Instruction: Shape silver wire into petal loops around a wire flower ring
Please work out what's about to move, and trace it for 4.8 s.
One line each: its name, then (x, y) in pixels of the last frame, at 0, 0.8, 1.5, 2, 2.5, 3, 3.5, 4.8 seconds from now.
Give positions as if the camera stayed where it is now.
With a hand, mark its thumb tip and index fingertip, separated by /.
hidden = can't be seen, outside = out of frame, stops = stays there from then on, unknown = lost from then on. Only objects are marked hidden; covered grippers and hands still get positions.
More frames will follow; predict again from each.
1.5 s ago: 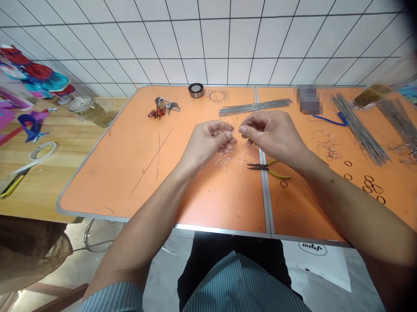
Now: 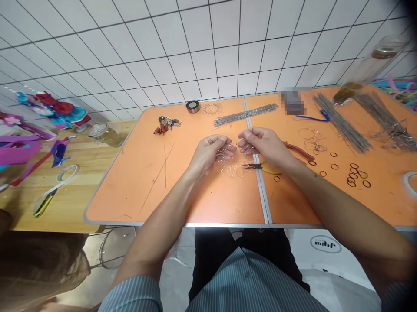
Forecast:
silver wire flower ring with petal loops: (235, 155) (243, 156) (243, 135) stops
left hand: (231, 135)/(230, 143) (240, 143)/(236, 147) (231, 137)/(228, 134) (231, 136)/(228, 138) (240, 143)/(237, 150) (239, 144)/(232, 151) (243, 151)/(235, 151) (236, 145)/(232, 141)
right hand: (240, 133)/(240, 139) (242, 141)/(243, 136) (247, 127)/(246, 136) (247, 128)/(247, 135) (247, 128)/(247, 136) (248, 128)/(247, 136) (249, 125)/(248, 133) (246, 130)/(244, 136)

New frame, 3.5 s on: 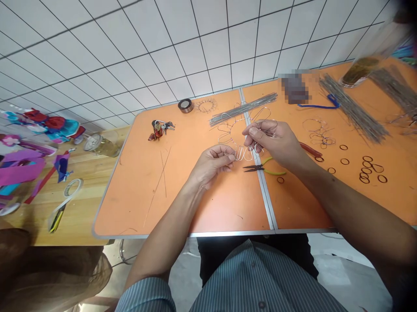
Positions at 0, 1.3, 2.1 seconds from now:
left hand: (240, 157)/(233, 155) (232, 149)/(228, 143) (228, 146)/(228, 143)
right hand: (244, 128)/(244, 136) (242, 133)/(240, 139) (236, 138)/(237, 143)

